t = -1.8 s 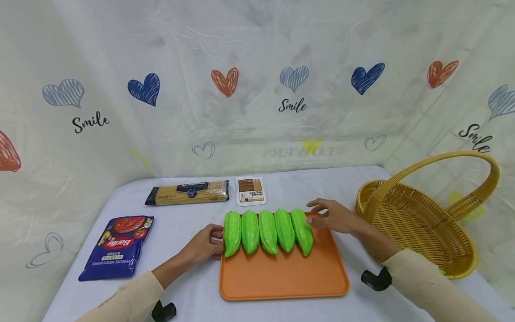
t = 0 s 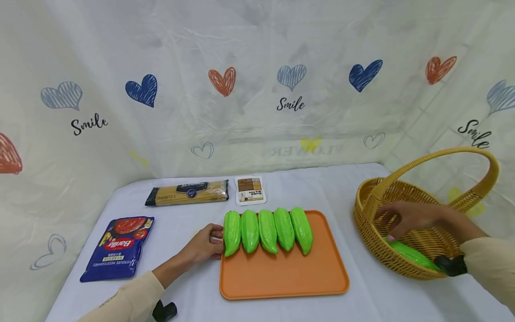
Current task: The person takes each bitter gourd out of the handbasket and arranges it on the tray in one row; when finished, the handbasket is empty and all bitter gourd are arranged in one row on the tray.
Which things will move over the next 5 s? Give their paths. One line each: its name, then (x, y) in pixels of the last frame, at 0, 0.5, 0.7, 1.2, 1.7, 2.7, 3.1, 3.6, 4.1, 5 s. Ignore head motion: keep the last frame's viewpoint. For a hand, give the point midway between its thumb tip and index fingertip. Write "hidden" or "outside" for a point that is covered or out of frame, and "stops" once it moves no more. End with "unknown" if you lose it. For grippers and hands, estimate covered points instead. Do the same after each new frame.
green bitter gourd: (412, 255) (411, 254) (411, 253) (412, 254) (400, 238) (394, 238) (393, 235) (390, 227) (396, 224) (406, 234)
right hand: (389, 228) (391, 235) (389, 233) (390, 236) (388, 216) (390, 225) (389, 221) (390, 210) (395, 205) (403, 211)

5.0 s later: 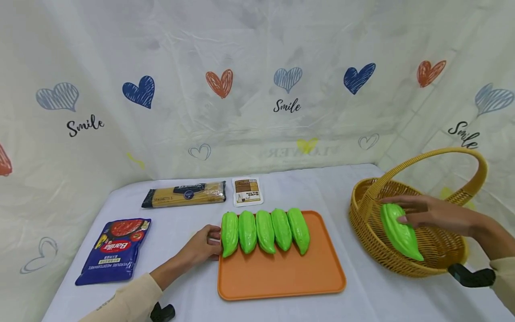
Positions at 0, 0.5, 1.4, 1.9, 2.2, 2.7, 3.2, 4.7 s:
green bitter gourd: (400, 232) (399, 242) (370, 249) (344, 241) (334, 239) (323, 234) (317, 229) (317, 227)
right hand: (397, 210) (394, 218) (366, 228) (344, 223) (333, 222) (324, 218) (318, 213) (321, 211)

